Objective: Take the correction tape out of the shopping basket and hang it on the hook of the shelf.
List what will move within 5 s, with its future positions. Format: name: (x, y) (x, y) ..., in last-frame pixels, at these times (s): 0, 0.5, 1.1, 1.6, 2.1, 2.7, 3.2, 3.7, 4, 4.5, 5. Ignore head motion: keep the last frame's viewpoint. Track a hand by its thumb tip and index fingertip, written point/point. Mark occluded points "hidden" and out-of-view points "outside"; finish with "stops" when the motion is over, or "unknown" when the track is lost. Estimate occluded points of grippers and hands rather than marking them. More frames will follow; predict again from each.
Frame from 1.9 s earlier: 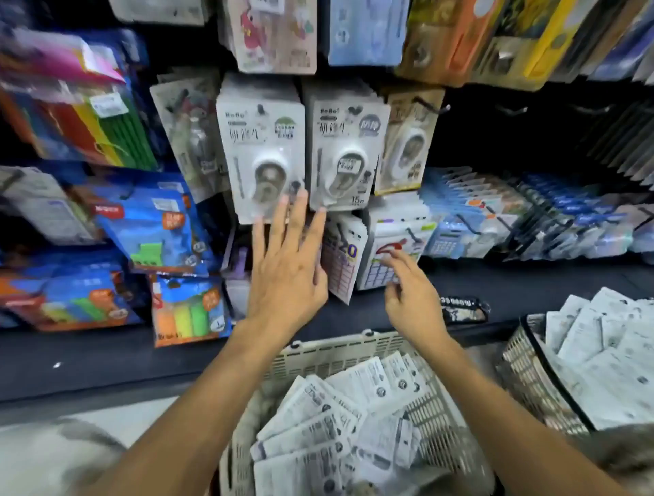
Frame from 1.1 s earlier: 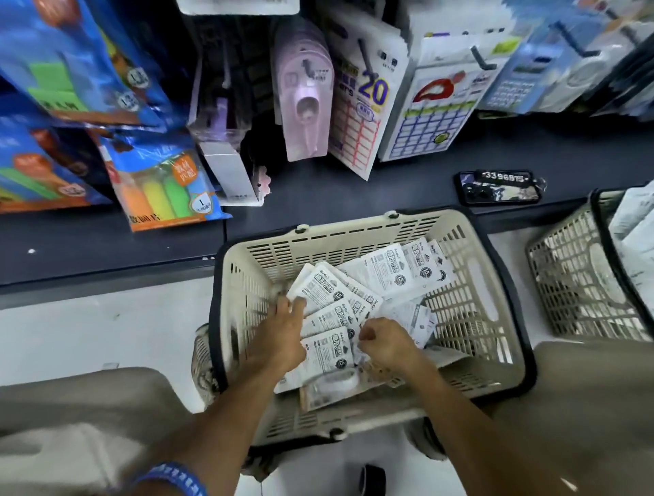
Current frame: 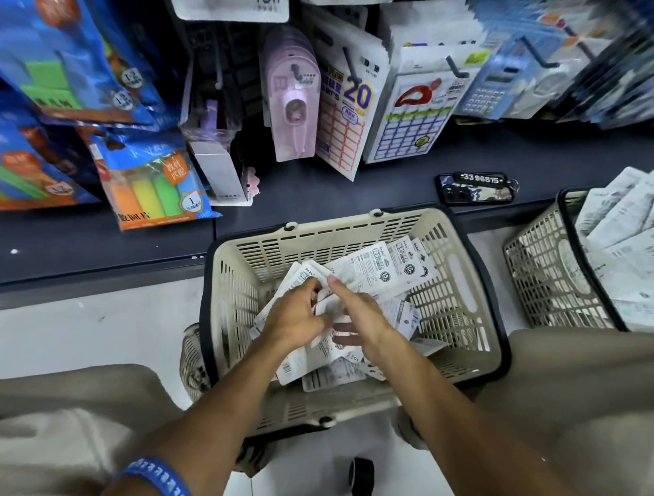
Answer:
stack of yellow correction tape packs: (322, 327) (376, 343) (389, 343) (299, 290) (303, 329) (270, 297) (274, 292) (293, 313) (300, 294) (279, 298) (281, 291)
left hand: (339, 318)/(333, 295) (357, 328)/(347, 344) (396, 334)/(374, 307) (311, 290)/(297, 275) (315, 291)/(323, 301) (286, 297)/(259, 280) (294, 297)/(267, 276) (314, 293)/(287, 270) (311, 285)/(295, 274) (298, 304)/(269, 277) (301, 293)/(278, 271)
right hand: (330, 281)/(341, 299) (396, 338)/(391, 332) (409, 343)/(400, 330) (338, 350)/(340, 338) (334, 286)/(323, 293) (307, 292)/(316, 290) (314, 291)/(307, 274) (312, 266)/(309, 269) (318, 257)/(307, 270) (315, 348)/(313, 323) (324, 275)/(335, 279)

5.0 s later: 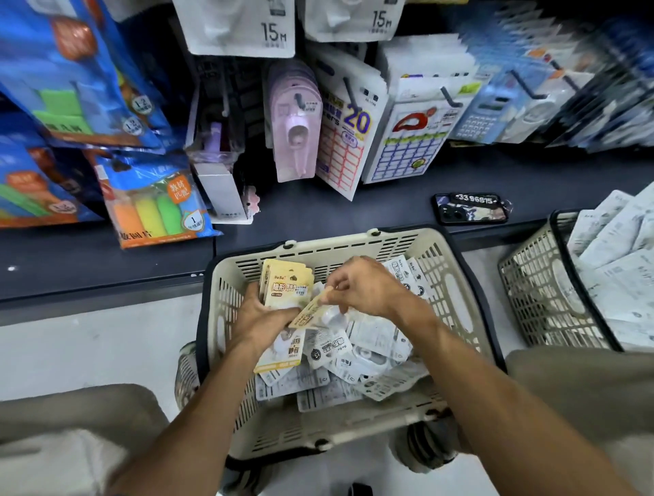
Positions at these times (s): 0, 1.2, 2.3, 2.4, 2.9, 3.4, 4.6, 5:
stack of yellow correction tape packs: (283, 312) (281, 332) (275, 342) (276, 341) (306, 326) (413, 97) outside outside
left hand: (301, 312)/(278, 290) (299, 327)/(265, 300) (291, 333)/(259, 309) (292, 331)/(260, 307) (326, 313)/(298, 295) (459, 88)/(394, 22) outside outside
right hand: (324, 294)/(334, 298) (343, 337)/(319, 315) (288, 336)/(277, 324) (293, 333)/(278, 321) (384, 288)/(350, 262) outside outside outside

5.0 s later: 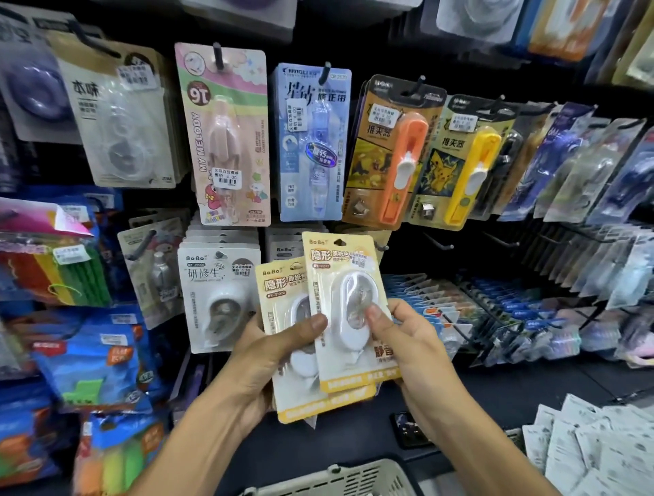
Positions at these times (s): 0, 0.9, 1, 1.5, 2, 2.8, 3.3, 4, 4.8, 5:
stack of yellow correction tape packs: (296, 348) (303, 332) (303, 328) (291, 317) (298, 319) (294, 316) (310, 320) (295, 318) (288, 317) (279, 315)
yellow correction tape pack: (349, 310) (365, 263) (365, 263) hidden hidden hidden hidden hidden hidden hidden
yellow correction tape pack: hidden hidden hidden (380, 301) (370, 286) hidden hidden hidden hidden hidden
yellow correction tape pack: hidden hidden hidden hidden hidden (404, 304) (367, 284) (367, 284) hidden hidden
yellow correction tape pack: hidden hidden hidden hidden hidden hidden hidden (411, 300) (370, 279) (359, 265)
left hand: (334, 342)/(327, 305) (323, 335)/(308, 290) (326, 329)/(311, 289) (320, 340)/(292, 287) (316, 330)/(294, 287) (303, 314)/(289, 277) (332, 319)/(300, 282) (289, 298)/(289, 276) (282, 293)/(282, 272) (274, 295)/(275, 273)
right hand: (365, 307)/(358, 312) (351, 321)/(361, 303) (323, 349)/(339, 317) (402, 321)/(397, 324) (393, 322)/(412, 300) (435, 319)/(426, 322) (338, 345)/(339, 333) (426, 317)/(430, 312) (373, 318)/(366, 275) (362, 297)/(353, 258)

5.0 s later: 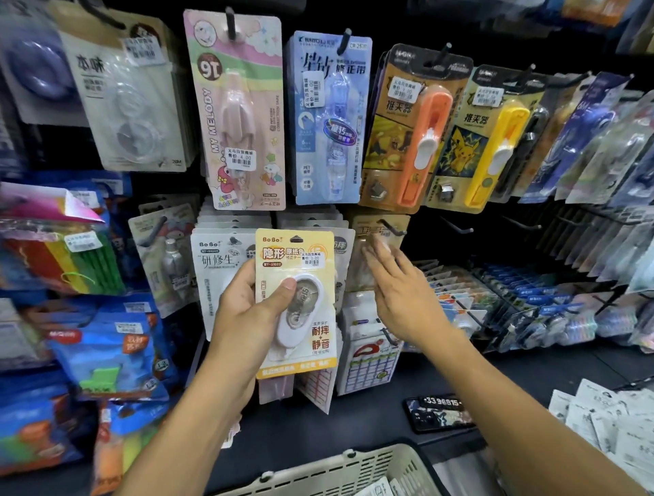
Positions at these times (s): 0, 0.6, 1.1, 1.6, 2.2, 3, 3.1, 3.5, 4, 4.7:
stack of yellow correction tape packs: (296, 302) (339, 304) (391, 265) (372, 251) stops
left hand: (291, 281)/(291, 258) (334, 282)/(334, 264) (305, 304)/(289, 245) outside/(325, 478) outside outside outside outside outside outside
right hand: (377, 283)/(367, 243) (356, 330)/(350, 314) (415, 286)/(423, 270) outside outside outside outside outside outside outside

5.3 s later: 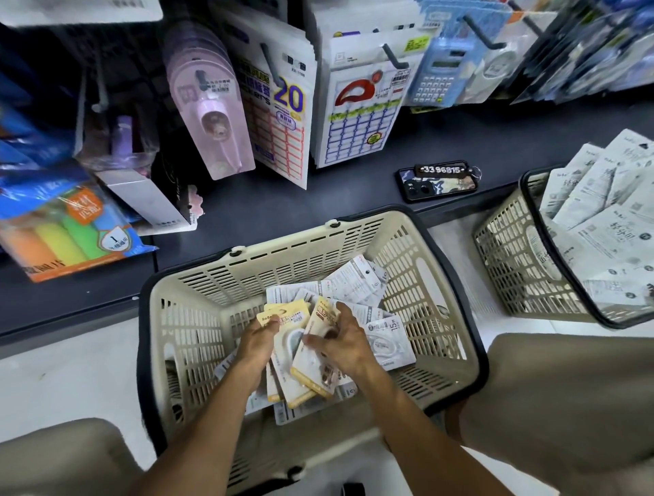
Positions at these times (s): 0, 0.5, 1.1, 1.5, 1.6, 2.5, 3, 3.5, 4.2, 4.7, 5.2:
small stack of yellow correction tape packs: (291, 351) (296, 360) (254, 319) (255, 298) (252, 308) (269, 312) (268, 182) outside outside outside outside
white correction tape pack: hidden hidden hidden hidden (366, 342) (319, 326) (389, 82) outside hidden hidden hidden
left hand: (276, 311)/(266, 316) (312, 345)/(294, 330) (268, 333)/(247, 311) (260, 325)/(244, 300) (261, 332)/(241, 314) (292, 305)/(294, 290) (331, 116)/(323, 101) unknown
right hand: (302, 342)/(327, 307) (314, 345)/(318, 331) (350, 381)/(353, 380) (345, 376)/(347, 375) (339, 372)/(334, 370) (317, 262)/(321, 272) (362, 146)/(352, 80) outside unknown

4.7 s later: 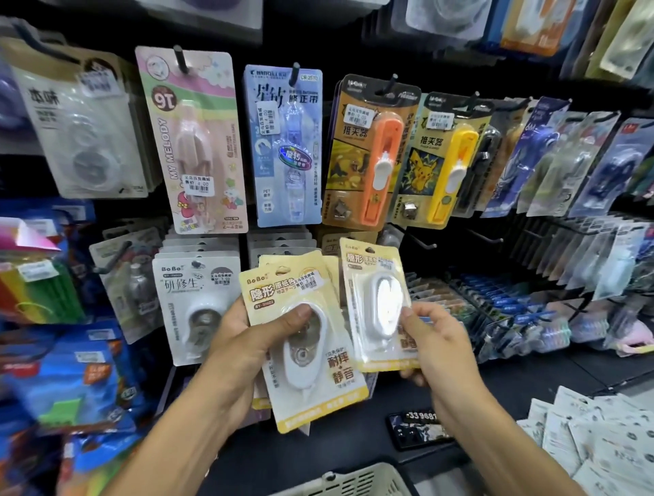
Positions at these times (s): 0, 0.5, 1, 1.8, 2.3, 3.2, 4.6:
small stack of yellow correction tape packs: (304, 343) (303, 327) (280, 311) (374, 308) (357, 283) hidden hidden
yellow correction tape pack: (378, 305) (357, 272) (357, 272) hidden hidden hidden hidden
yellow correction tape pack: hidden hidden (382, 303) (328, 276) hidden hidden hidden
left hand: (306, 319)/(299, 293) (321, 312)/(293, 281) (281, 297)/(273, 271) (297, 309)/(281, 258) (287, 333)/(280, 272) outside outside
right hand: (404, 306)/(401, 316) (334, 339)/(336, 325) (409, 303)/(407, 311) (394, 313)/(392, 296) (358, 327)/(344, 281) outside outside

